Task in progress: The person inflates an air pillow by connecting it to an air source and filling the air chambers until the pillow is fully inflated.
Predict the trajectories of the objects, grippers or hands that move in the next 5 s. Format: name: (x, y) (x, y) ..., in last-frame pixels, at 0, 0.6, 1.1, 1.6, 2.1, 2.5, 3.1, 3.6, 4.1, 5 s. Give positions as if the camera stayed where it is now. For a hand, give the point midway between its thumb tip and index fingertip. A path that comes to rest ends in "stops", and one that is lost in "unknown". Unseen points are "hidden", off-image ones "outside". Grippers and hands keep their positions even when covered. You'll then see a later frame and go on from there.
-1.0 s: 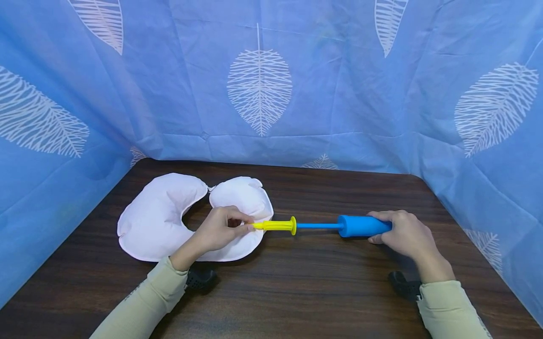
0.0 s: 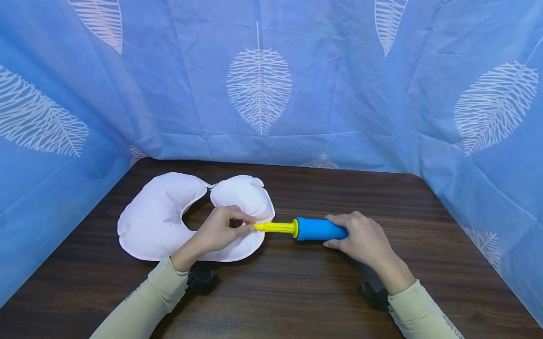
blue and yellow hand pump: (311, 229) (334, 226) (350, 227) (318, 227) (310, 228) (325, 226) (344, 225) (316, 226) (311, 228) (347, 225)
right hand: (331, 229) (358, 226) (376, 227) (342, 228) (332, 229) (349, 227) (369, 226) (339, 226) (332, 228) (373, 226)

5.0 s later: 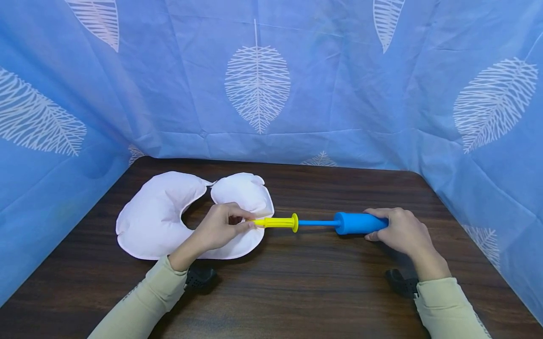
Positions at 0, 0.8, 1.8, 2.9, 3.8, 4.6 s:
blue and yellow hand pump: (346, 223) (311, 226) (343, 223) (316, 225) (330, 223) (321, 224)
right hand: (372, 223) (330, 226) (368, 222) (339, 225) (355, 223) (345, 223)

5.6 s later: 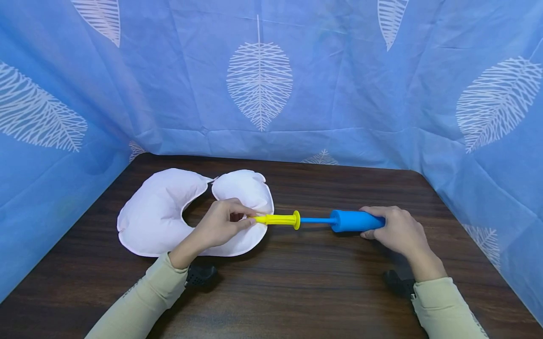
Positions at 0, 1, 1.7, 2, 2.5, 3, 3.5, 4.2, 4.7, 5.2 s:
blue and yellow hand pump: (342, 221) (315, 224) (325, 223) (343, 221) (348, 222) (315, 225) (316, 224) (346, 223) (342, 223) (312, 225)
right hand: (367, 221) (339, 225) (350, 222) (368, 221) (372, 222) (339, 224) (341, 224) (371, 222) (366, 222) (334, 225)

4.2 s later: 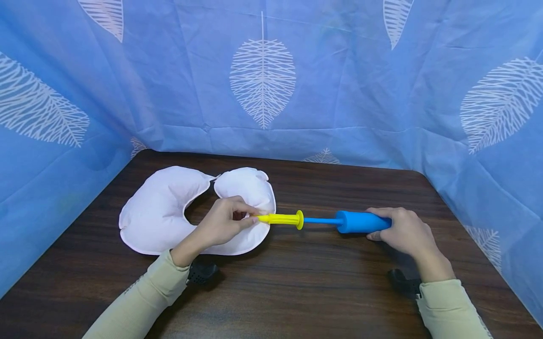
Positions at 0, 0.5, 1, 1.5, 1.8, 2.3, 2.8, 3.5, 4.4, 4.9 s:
blue and yellow hand pump: (347, 222) (344, 222) (314, 223) (318, 222) (339, 222) (343, 221) (314, 222) (343, 222) (329, 223) (315, 225)
right hand: (373, 222) (367, 221) (336, 224) (343, 224) (366, 222) (367, 222) (334, 223) (369, 223) (352, 224) (337, 225)

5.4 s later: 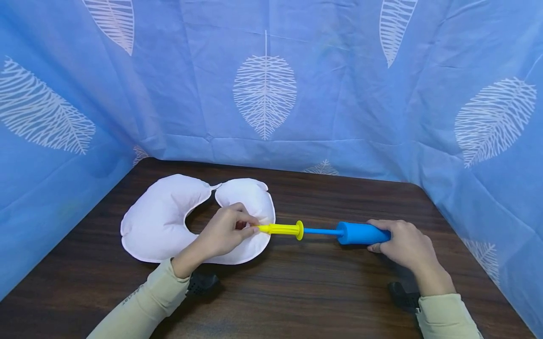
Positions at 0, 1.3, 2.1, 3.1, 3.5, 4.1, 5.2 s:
blue and yellow hand pump: (348, 234) (316, 232) (348, 231) (321, 233) (347, 232) (315, 232) (349, 232)
right hand: (374, 233) (341, 233) (372, 231) (345, 234) (373, 232) (340, 233) (375, 231)

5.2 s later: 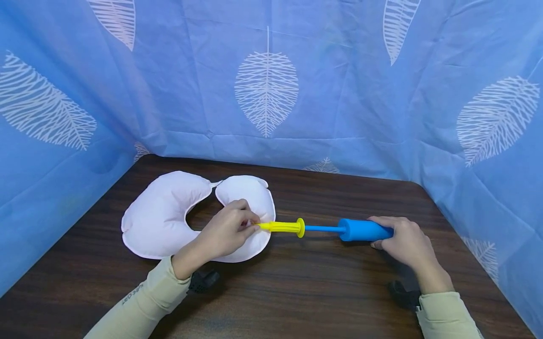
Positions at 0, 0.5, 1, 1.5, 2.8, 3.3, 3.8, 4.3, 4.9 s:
blue and yellow hand pump: (350, 230) (316, 231) (326, 231) (354, 231) (356, 230) (317, 232) (347, 230) (335, 229) (322, 229)
right hand: (376, 230) (341, 232) (352, 231) (378, 229) (381, 229) (338, 233) (373, 229) (361, 229) (349, 230)

